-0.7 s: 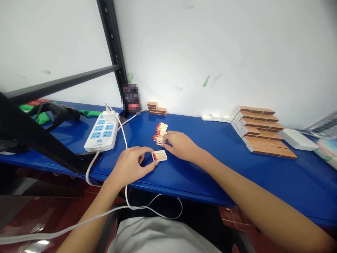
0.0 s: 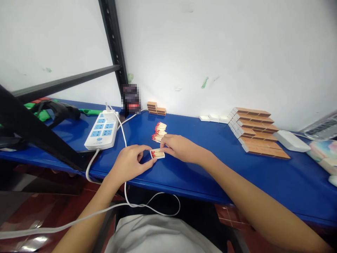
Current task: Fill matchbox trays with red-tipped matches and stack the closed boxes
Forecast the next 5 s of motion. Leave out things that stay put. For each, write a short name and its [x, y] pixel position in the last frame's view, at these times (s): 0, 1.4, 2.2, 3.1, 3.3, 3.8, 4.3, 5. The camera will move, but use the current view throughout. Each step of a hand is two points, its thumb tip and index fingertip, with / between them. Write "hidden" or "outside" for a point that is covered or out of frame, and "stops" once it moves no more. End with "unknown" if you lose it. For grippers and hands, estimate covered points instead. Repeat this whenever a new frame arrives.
red-tipped match: hidden [156, 142] hidden hidden hidden [156, 149] hidden hidden
right hand: [162, 149]/[164, 151] [161, 141]/[163, 144] [162, 141]/[163, 143] [162, 141]/[162, 143] [162, 142]/[165, 144] [160, 152]/[162, 154] [161, 150]/[159, 153] [163, 148]/[162, 151]

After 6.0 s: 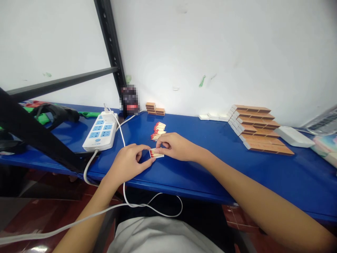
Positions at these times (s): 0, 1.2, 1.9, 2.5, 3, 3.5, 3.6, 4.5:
right hand: [155, 151]/[159, 152] [155, 152]/[157, 153] [163, 141]/[162, 142] [160, 141]/[161, 144] [160, 146]/[161, 148] [161, 141]/[157, 140] [160, 141]/[158, 142] [161, 143]/[162, 145]

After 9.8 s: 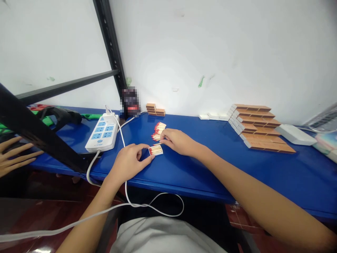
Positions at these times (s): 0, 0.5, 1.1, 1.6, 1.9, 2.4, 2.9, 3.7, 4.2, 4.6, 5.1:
red-tipped match: hidden [156, 141] [155, 149] hidden hidden hidden hidden hidden hidden hidden hidden
right hand: [161, 141]/[162, 142] [159, 141]/[163, 143] [156, 148]/[160, 151] [158, 151]/[159, 154] [157, 150]/[163, 152] [158, 149]/[163, 151] [159, 150]/[159, 152] [156, 154]/[157, 153] [157, 153]/[159, 152] [166, 129]/[168, 131] [159, 111]/[163, 111]

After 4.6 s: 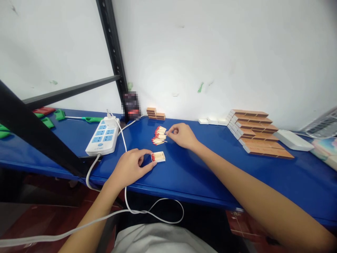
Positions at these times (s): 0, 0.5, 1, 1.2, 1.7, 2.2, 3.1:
white matchbox tray with matches: [158, 157] [158, 156] [158, 153] [156, 149] [158, 150] [158, 152] [159, 160]
orange matchbox sleeve: [161, 115] [159, 113] [174, 117] [179, 145] [177, 147] [174, 148] [163, 159]
left hand: [155, 162]/[153, 157] [155, 161]/[153, 153] [154, 158]/[153, 151] [154, 156]/[152, 149] [155, 157]/[152, 148] [155, 158]/[153, 148] [163, 171]/[155, 157]
right hand: [167, 133]/[169, 135] [160, 115]/[163, 115] [174, 110]/[177, 118] [176, 139]/[183, 147] [173, 141]/[180, 151] [171, 143]/[177, 151] [164, 161]/[153, 148]

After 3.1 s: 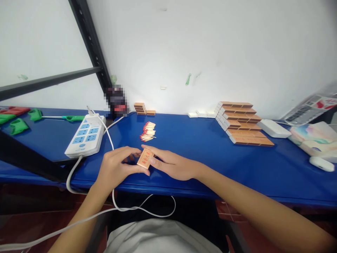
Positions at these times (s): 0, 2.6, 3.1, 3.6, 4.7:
orange matchbox sleeve: [145, 158] hidden [255, 130] [253, 129] hidden
left hand: [150, 169]/[141, 156] [141, 155]/[139, 157] stops

